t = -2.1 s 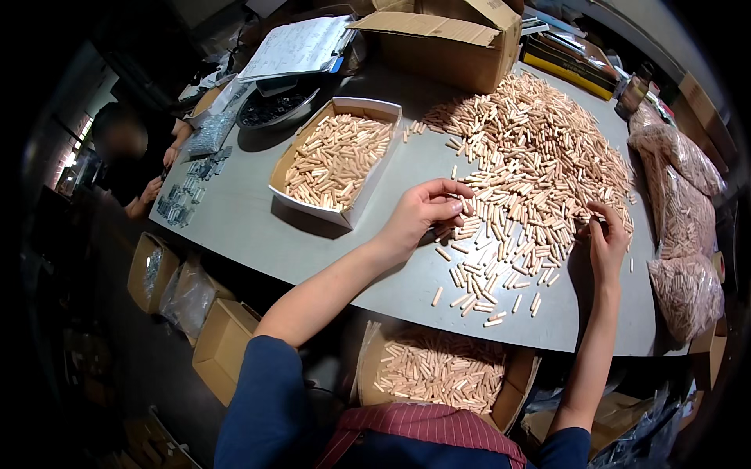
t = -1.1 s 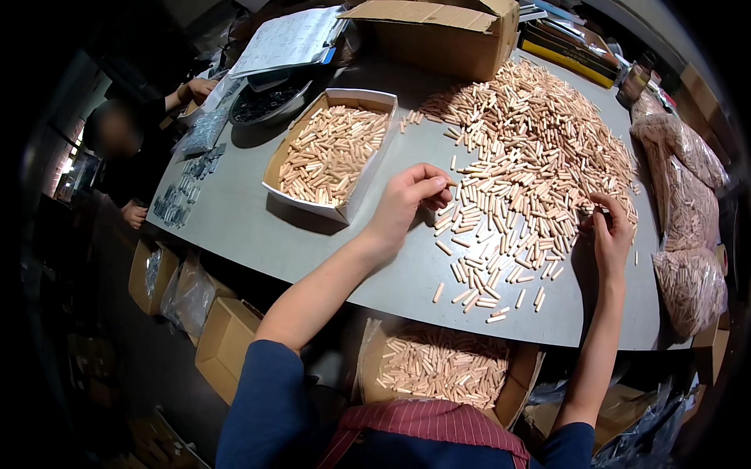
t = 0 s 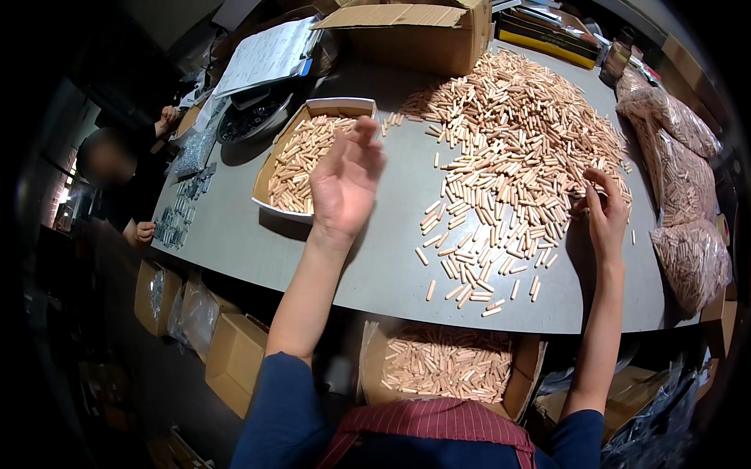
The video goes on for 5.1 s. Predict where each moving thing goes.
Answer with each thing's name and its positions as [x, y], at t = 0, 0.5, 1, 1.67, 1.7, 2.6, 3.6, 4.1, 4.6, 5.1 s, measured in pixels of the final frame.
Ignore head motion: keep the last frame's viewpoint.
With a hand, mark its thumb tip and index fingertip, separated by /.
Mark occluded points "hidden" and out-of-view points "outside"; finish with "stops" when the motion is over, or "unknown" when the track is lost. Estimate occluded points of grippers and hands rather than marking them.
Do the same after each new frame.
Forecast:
bunch of wooden dowels: [481, 265] [481, 265] [481, 265] [481, 265] [481, 265] [481, 265] [497, 270] [485, 274] stops
left hand: [345, 133]/[364, 124] [455, 216]/[465, 193] [445, 239]/[444, 232] [464, 237]/[482, 223] [470, 249]/[491, 230] [436, 201]/[448, 180] [481, 277]/[504, 253] [421, 184]/[422, 181] [424, 190]/[426, 186] [416, 239]/[420, 233]
right hand: [591, 189]/[588, 172] [592, 192]/[588, 175] [588, 194]/[582, 181] [590, 190]/[587, 172] [589, 191]/[587, 173] [566, 207]/[560, 194] [571, 198]/[567, 185] [566, 234]/[562, 225] [566, 211]/[560, 207] [569, 200]/[567, 194]

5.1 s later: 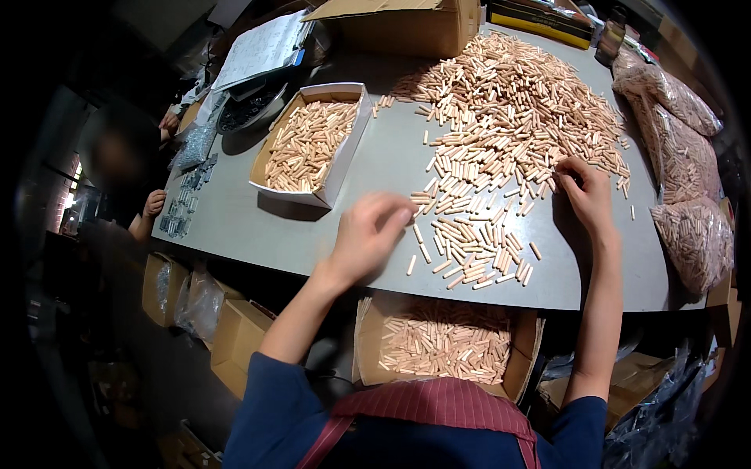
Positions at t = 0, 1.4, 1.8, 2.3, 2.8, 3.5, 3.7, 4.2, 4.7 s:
bunch of wooden dowels: [475, 250] [478, 242] [487, 252] [490, 252] [495, 250] [485, 252] [494, 249] [504, 254] [512, 260]
left hand: [406, 215]/[410, 208] [431, 262]/[448, 223] [441, 309]/[458, 258] [453, 262]/[457, 253] [464, 266]/[470, 259] [427, 248]/[443, 216] [463, 276]/[477, 231] [467, 280]/[486, 238] [480, 222]/[502, 197]

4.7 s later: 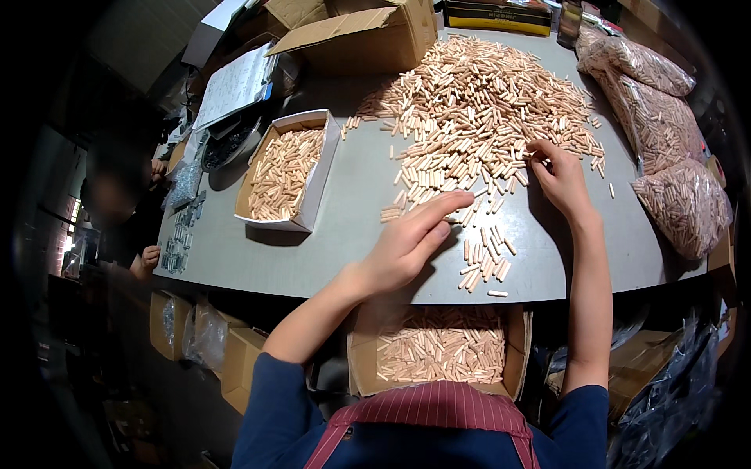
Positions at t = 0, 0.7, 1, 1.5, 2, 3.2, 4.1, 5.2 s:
bunch of wooden dowels: [485, 258] [448, 333] hidden hidden hidden hidden hidden hidden
bunch of wooden dowels: [426, 209] [426, 209] [435, 208] [460, 240] [463, 251] [437, 249] stops
left hand: [446, 226]/[467, 198] [448, 330]/[482, 317] [438, 223]/[417, 169] [451, 288]/[473, 236] [445, 284]/[447, 221] [392, 271]/[388, 215] [389, 229]/[390, 226] [358, 250]/[369, 224]
right hand: [535, 161]/[531, 147] [536, 163]/[529, 152] [533, 160]/[530, 142] [533, 160]/[529, 148] [527, 158]/[525, 142] [529, 155]/[527, 132] [533, 158]/[523, 142] [536, 155]/[530, 137]

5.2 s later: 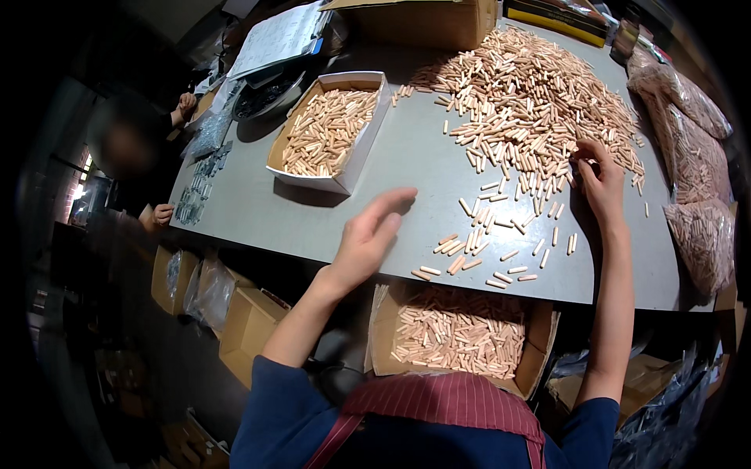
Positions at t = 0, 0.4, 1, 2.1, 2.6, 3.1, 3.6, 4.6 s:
bunch of wooden dowels: [487, 240] [484, 240] [514, 232] [549, 238] [496, 326] hidden hidden hidden
bunch of wooden dowels: hidden hidden hidden hidden [491, 146] [491, 146] [493, 144] [470, 211]
left hand: [400, 221]/[414, 196] [436, 247]/[459, 215] [443, 230]/[455, 201] [548, 286]/[572, 259] [475, 344]/[511, 324] [514, 340]/[547, 297] [509, 151]/[522, 131] [440, 268]/[464, 217]

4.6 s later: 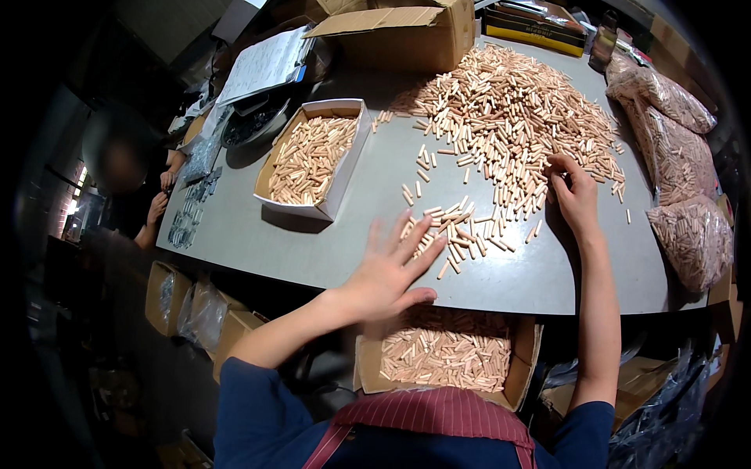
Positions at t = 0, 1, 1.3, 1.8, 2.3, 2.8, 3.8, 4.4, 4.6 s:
bunch of wooden dowels: [449, 232] [459, 237] [461, 237] [456, 241] [461, 244] [452, 247] [455, 245] [474, 240] [477, 237]
left hand: [422, 289]/[442, 238] [444, 286]/[461, 240] [443, 297]/[462, 274] [413, 267]/[425, 245] [443, 302]/[455, 245] [408, 285]/[392, 225] [420, 275]/[406, 213] [452, 319]/[465, 250] [455, 336]/[477, 278]

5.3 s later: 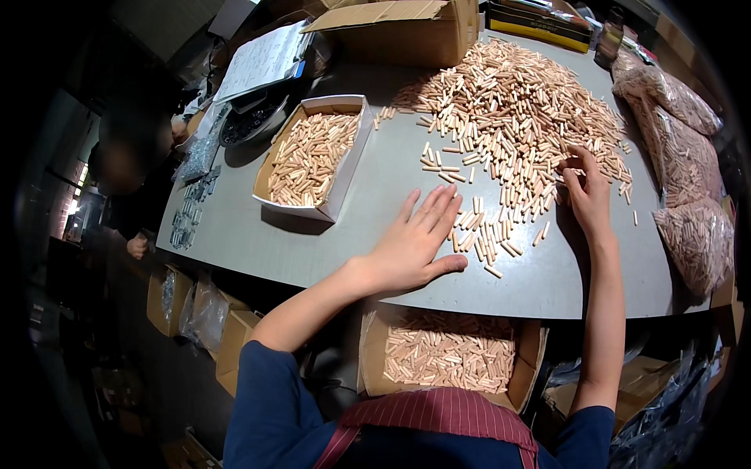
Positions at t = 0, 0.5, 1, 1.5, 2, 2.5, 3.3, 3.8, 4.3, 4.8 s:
bunch of wooden dowels: [482, 234] [482, 243] [487, 243] [490, 242] [478, 242] [489, 240] [490, 252] [477, 251] [479, 257] [469, 252]
left hand: [461, 260]/[457, 196] [457, 283]/[455, 216] [460, 271]/[469, 224] [462, 241]/[465, 237] [311, 154]/[307, 136] [489, 264]/[499, 210] [501, 300]/[514, 236] [477, 283]/[479, 222] [492, 244]/[501, 226] [330, 151]/[326, 129]
right hand: [567, 168]/[569, 149] [566, 169]/[569, 148] [565, 169]/[567, 149] [564, 173]/[562, 155] [566, 174]/[567, 148] [568, 169]/[571, 147] [563, 170]/[565, 150] [560, 173]/[562, 152] [560, 176]/[557, 162] [564, 176]/[563, 157]

